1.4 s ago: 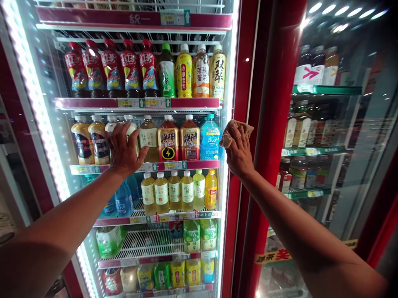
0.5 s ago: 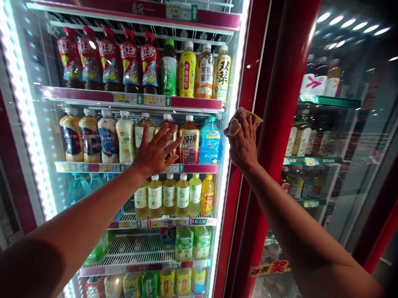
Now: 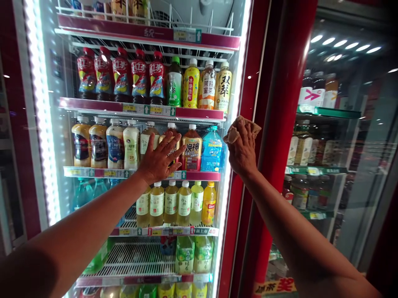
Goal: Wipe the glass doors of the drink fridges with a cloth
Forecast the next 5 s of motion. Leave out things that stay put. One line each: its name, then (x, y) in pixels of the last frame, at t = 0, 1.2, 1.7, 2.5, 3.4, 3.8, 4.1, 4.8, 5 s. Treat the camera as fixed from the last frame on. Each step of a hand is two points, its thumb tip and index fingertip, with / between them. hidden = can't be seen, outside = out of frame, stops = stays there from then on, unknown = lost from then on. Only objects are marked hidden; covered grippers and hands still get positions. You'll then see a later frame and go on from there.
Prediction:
brown cleaning cloth: (242, 130) (215, 131) (202, 131) (180, 135) (159, 133) (149, 143) (143, 133) (129, 139) (126, 131)
left hand: (180, 163)/(187, 145) (179, 166)/(185, 154) (173, 162)/(180, 147) (144, 156)/(152, 141) (122, 153)/(136, 148) (114, 158)/(121, 144) (112, 158)/(120, 145) (101, 159)/(109, 148) (100, 159)/(110, 151)
right hand: (228, 144)/(232, 124) (204, 145)/(204, 126) (193, 145)/(191, 125) (172, 149)/(166, 131) (152, 149)/(144, 132) (143, 156)/(133, 141) (136, 151)/(128, 134) (125, 154)/(113, 140) (120, 148)/(109, 132)

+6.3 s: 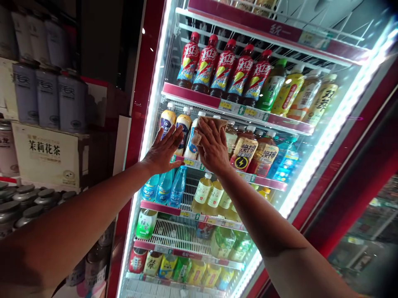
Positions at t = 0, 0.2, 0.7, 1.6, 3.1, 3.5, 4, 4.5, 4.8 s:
brown cleaning cloth: (209, 130) (206, 127) (196, 130) (182, 123) (154, 115) (151, 108) (147, 98) (155, 92) (157, 101)
left hand: (183, 163)/(185, 132) (182, 164)/(184, 133) (166, 151)/(175, 128) (158, 152)/(162, 128) (138, 130)/(137, 110) stops
right hand: (198, 144)/(192, 127) (194, 141)/(191, 124) (183, 142)/(180, 126) (170, 136)/(166, 122) (144, 130)/(135, 118) (141, 124)/(132, 108) (142, 113)/(132, 103) (148, 107)/(139, 95) (154, 116)/(142, 104)

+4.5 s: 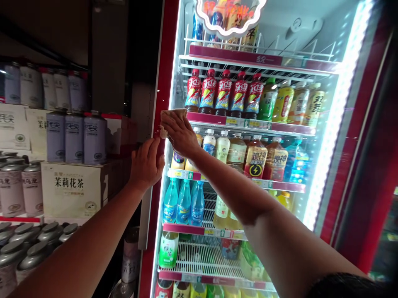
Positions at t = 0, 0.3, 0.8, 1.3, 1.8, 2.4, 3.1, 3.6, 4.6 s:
brown cleaning cloth: (172, 121) (175, 128) (195, 126) (201, 131) (213, 134) (230, 135) (246, 146) (257, 146) (290, 149)
left hand: (163, 156)/(158, 139) (162, 156)/(158, 140) (160, 153)/(158, 139) (184, 142)/(176, 123) (190, 151)/(187, 132) (192, 152)/(186, 133) (193, 152)/(185, 133) (195, 153)/(188, 134) (234, 158)/(237, 139)
right hand: (168, 135)/(159, 126) (173, 141)/(162, 132) (189, 141)/(179, 130) (196, 146)/(187, 136) (208, 149)/(199, 138) (225, 151)/(215, 141) (242, 162)/(233, 149) (253, 160)/(244, 148) (277, 164)/(275, 149)

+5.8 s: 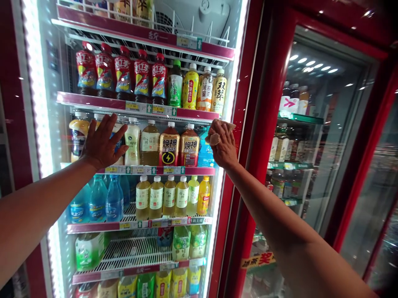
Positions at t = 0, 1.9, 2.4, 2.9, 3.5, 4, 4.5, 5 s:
brown cleaning cloth: (220, 132) (237, 113) (239, 114) (239, 117) (232, 117) (220, 119) (211, 119) (202, 117)
right hand: (209, 144)/(208, 128) (227, 116)/(229, 103) (226, 121)/(231, 107) (225, 127)/(227, 111) (219, 126)/(218, 112) (213, 131)/(208, 116) (201, 131)/(196, 118) (192, 131)/(187, 117)

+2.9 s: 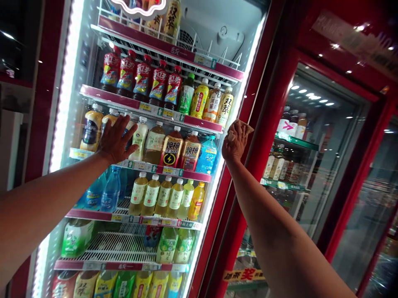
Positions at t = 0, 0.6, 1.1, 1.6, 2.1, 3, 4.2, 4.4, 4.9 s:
brown cleaning cloth: (239, 131) (233, 130) (223, 131) (214, 129) (206, 126) (187, 119) (157, 112) (151, 113) (136, 112)
left hand: (138, 144)/(136, 125) (138, 145)/(136, 126) (138, 145)/(135, 126) (138, 145)/(135, 126) (138, 147)/(137, 126) (133, 138)/(137, 125) (124, 124)/(127, 106) (122, 123)/(126, 107) (105, 119)/(117, 107)
right hand: (226, 138)/(230, 124) (221, 137)/(222, 124) (214, 140)/(212, 126) (204, 139)/(201, 126) (196, 137)/(193, 124) (173, 130)/(173, 115) (144, 123)/(147, 106) (136, 125)/(140, 106) (121, 124)/(127, 106)

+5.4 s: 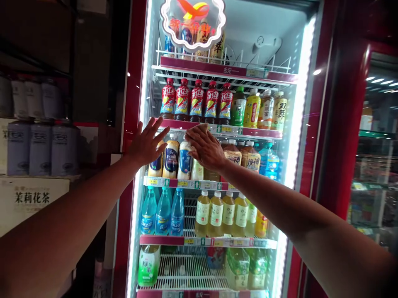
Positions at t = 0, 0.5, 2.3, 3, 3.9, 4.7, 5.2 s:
brown cleaning cloth: (198, 133) (187, 128) (143, 115) (138, 105) (138, 100) (156, 106) (168, 106)
left hand: (166, 143)/(170, 127) (158, 138)/(166, 126) (125, 136)/(121, 116) (147, 143)/(122, 121) (147, 141)/(125, 118) (146, 144)/(136, 119) (145, 129)/(138, 118)
right hand: (187, 150)/(184, 134) (175, 143)/(174, 126) (132, 129)/(126, 122) (125, 114)/(122, 104) (124, 113)/(121, 99) (143, 122)/(140, 107) (157, 124)/(153, 110)

